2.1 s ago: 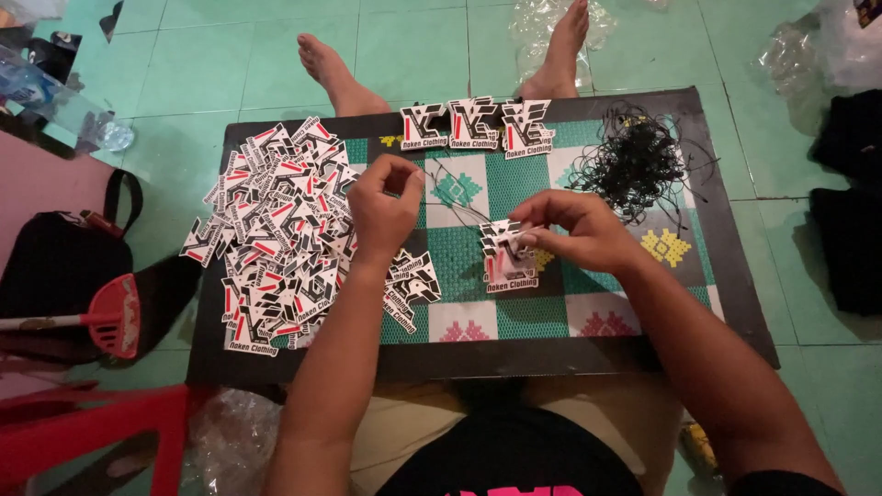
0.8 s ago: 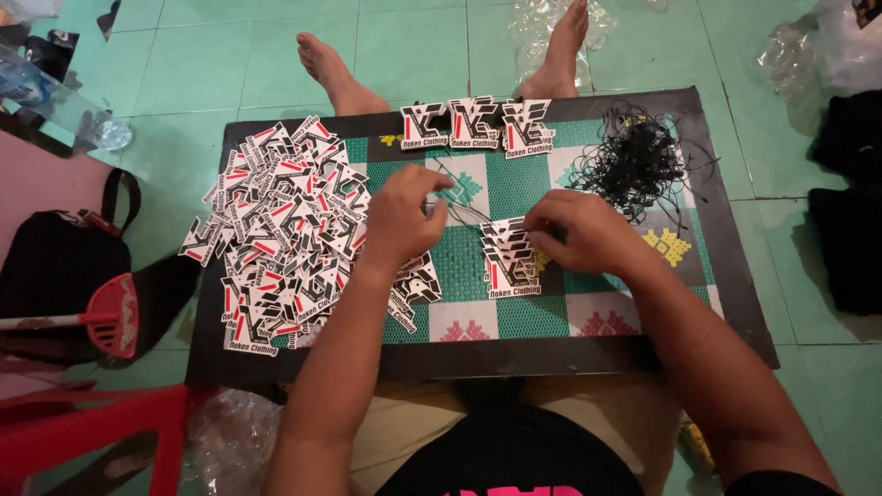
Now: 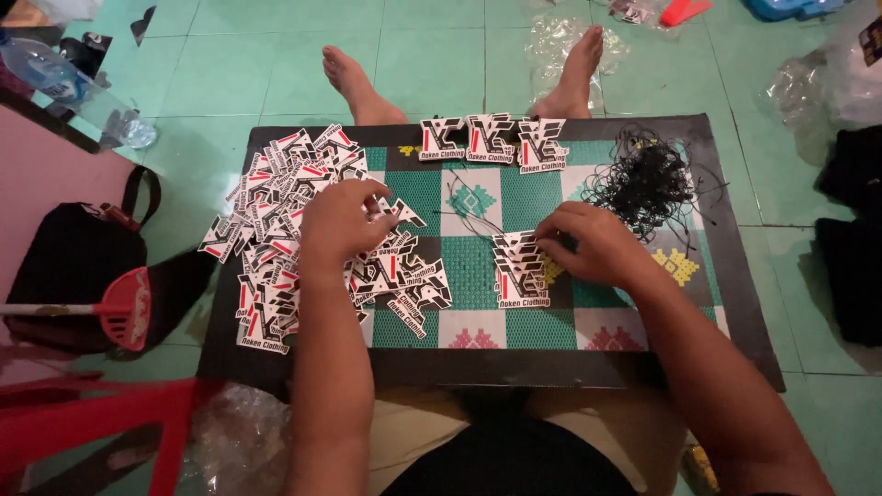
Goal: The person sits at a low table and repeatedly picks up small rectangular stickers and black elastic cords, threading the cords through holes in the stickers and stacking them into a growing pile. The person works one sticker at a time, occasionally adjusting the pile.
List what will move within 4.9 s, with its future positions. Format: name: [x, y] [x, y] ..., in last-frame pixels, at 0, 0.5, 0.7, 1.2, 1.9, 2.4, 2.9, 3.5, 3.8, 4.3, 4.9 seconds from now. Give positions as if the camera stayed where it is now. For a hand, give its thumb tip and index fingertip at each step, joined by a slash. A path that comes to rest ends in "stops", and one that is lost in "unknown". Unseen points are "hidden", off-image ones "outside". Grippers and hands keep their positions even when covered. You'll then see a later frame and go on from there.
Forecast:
Noken Clothing logo sticker: hidden hidden hidden hidden [367, 186] [441, 199] [505, 248] [520, 228] [514, 218] [519, 224] [519, 224]
left hand: [390, 221]/[391, 197] [398, 214]/[402, 208] [389, 218]/[380, 190] [399, 219]/[388, 199] [374, 178]/[377, 177] [422, 174]/[440, 177] [503, 225]/[517, 219] [505, 240]/[499, 232] [499, 226]/[493, 222] [503, 234]/[497, 231] [503, 233]/[496, 230]
right hand: [540, 244]/[542, 238] [540, 242]/[541, 238] [540, 243]/[541, 237] [540, 244]/[540, 237] [541, 243]/[540, 237] [543, 232]/[539, 208] [530, 252]/[524, 250] [570, 205]/[571, 196] [641, 175]/[636, 161] [623, 182]/[623, 181] [673, 141]/[671, 134]

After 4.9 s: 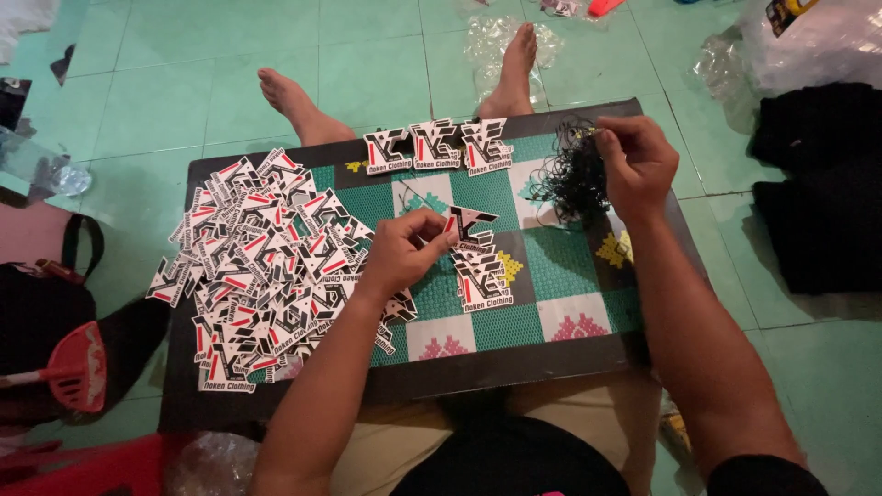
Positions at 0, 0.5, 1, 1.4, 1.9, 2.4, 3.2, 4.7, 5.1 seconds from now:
black elastic cord: [584, 145] [531, 138] [488, 209] [481, 213] stops
right hand: [606, 130]/[603, 124] [537, 137]/[534, 128] [491, 205]/[490, 200] [487, 210]/[486, 207] [488, 218]/[488, 218] [490, 221]/[491, 225] [488, 215]/[487, 217] [489, 216]/[496, 226] [487, 214]/[498, 228]

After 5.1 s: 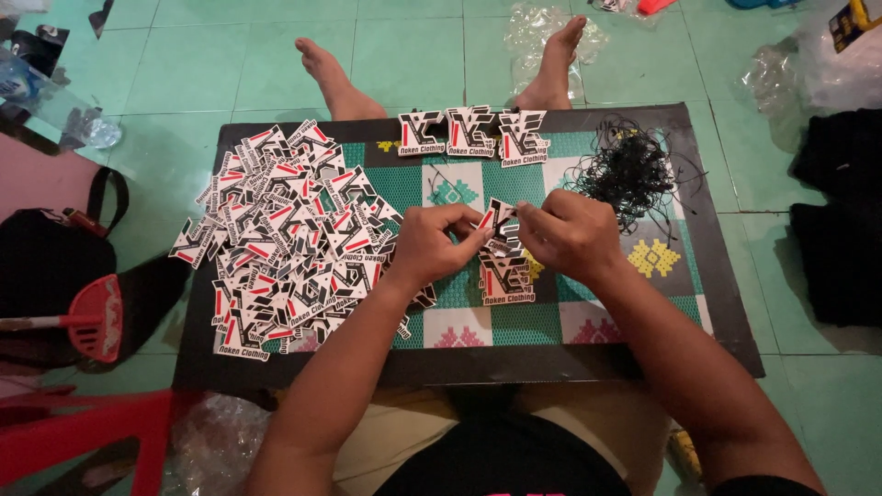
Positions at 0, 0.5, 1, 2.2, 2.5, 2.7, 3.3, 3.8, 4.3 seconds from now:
Noken Clothing logo sticker: [499, 222] [499, 222] [500, 225] [501, 225] [502, 229] [503, 233] [497, 252] [497, 252] [504, 242]
black elastic cord: [515, 208] [516, 208] [515, 211] [511, 210] hidden hidden hidden [489, 222] [461, 205]
left hand: [487, 231]/[485, 224] [485, 231]/[486, 223] [486, 233]/[487, 224] [487, 235]/[489, 224] [488, 238]/[491, 228] [491, 239]/[495, 231] [494, 237]/[500, 227] [478, 229]/[482, 226] [422, 185]/[423, 188]
right hand: [522, 207]/[532, 222] [522, 209]/[531, 221] [519, 210]/[534, 229] [515, 219]/[514, 206] [513, 219]/[515, 211] [513, 222]/[516, 215] [506, 237]/[510, 230] [507, 234]/[507, 218] [522, 222]/[518, 215]

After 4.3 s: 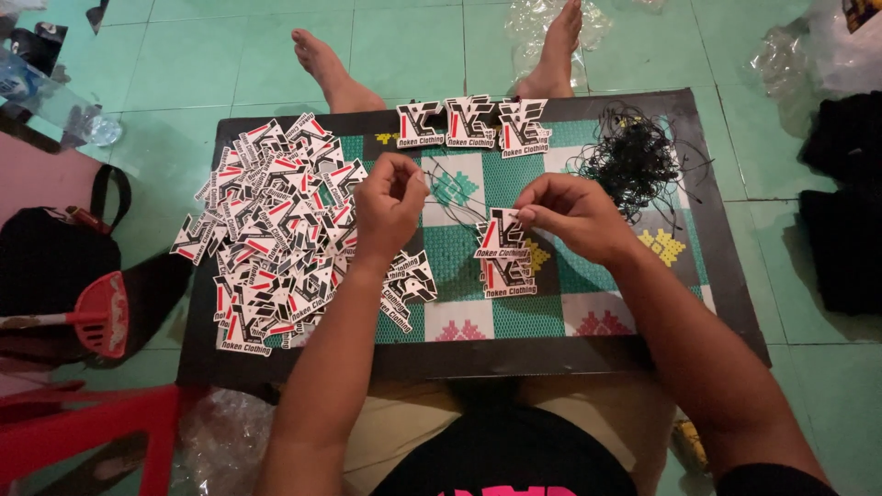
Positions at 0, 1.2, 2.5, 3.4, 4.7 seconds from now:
Noken Clothing logo sticker: [503, 234] [507, 284] [509, 302] [508, 303] [502, 282]
left hand: [419, 177]/[420, 180] [420, 196]/[419, 189] [443, 198]/[436, 170] [447, 201]/[438, 172] [449, 206]/[442, 174]
right hand: [522, 213]/[517, 206] [516, 269]/[517, 249] [506, 296]/[511, 241] [501, 289]/[505, 238] [502, 303]/[494, 250]

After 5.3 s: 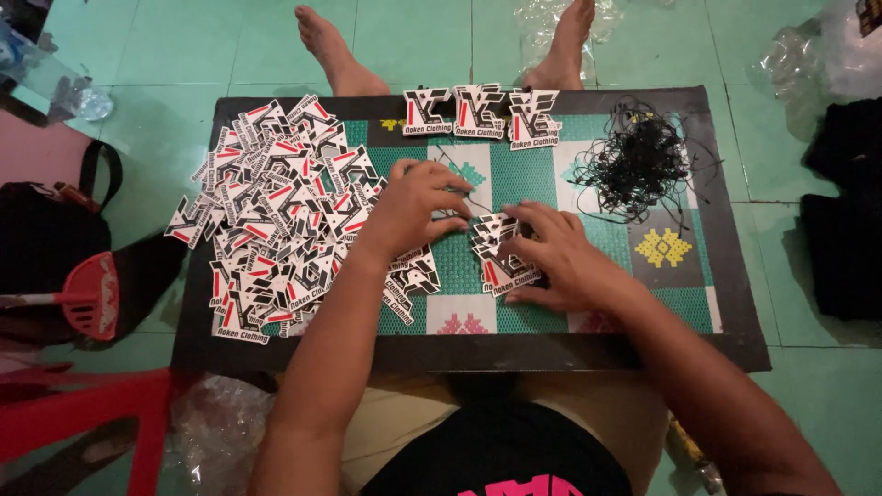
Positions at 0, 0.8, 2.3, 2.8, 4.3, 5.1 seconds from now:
Noken Clothing logo sticker: [507, 267] [507, 265] [505, 262] [505, 261] [491, 246] [494, 245]
left hand: [472, 227]/[465, 217] [473, 227]/[462, 220] [474, 223]/[459, 218] [475, 223]/[458, 218] [482, 194]/[470, 193] [475, 187]/[465, 189]
right hand: [502, 304]/[501, 254] [502, 292]/[492, 256] [501, 292]/[491, 254] [502, 292]/[492, 252] [504, 274]/[471, 236] [506, 271]/[478, 246]

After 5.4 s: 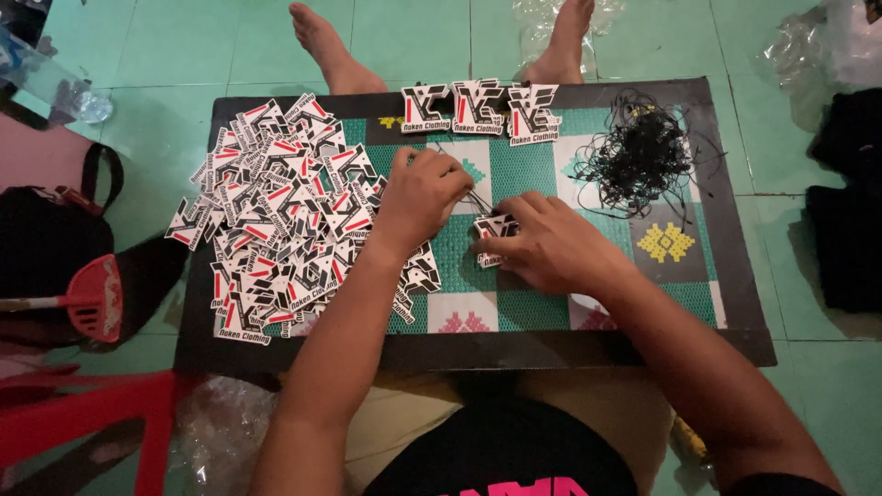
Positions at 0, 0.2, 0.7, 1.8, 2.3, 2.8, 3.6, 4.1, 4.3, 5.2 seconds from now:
Noken Clothing logo sticker: hidden hidden hidden hidden hidden [493, 212] [510, 186] [512, 184] [517, 183] [513, 190]
black elastic cord: [478, 200] [454, 196] [454, 196] [454, 196] [454, 196] hidden hidden hidden hidden hidden
black elastic cord: hidden hidden hidden hidden hidden hidden hidden [672, 119] [639, 116] [578, 168]
left hand: [474, 186]/[465, 187] [474, 199]/[478, 191] [487, 201]/[477, 194] [336, 196]/[334, 179] [358, 230]/[341, 204] [494, 224]/[487, 213] [508, 188]/[494, 200] [505, 187]/[501, 195] [512, 188]/[514, 183] [510, 195]/[505, 190]
right hand: [504, 264]/[483, 247] [502, 262]/[479, 245] [501, 260]/[487, 245] [480, 250]/[471, 225] [526, 225]/[522, 200] [514, 228]/[517, 218] [629, 151]/[639, 148] [705, 95]/[701, 95] [663, 89]/[661, 90] [592, 157]/[589, 161]

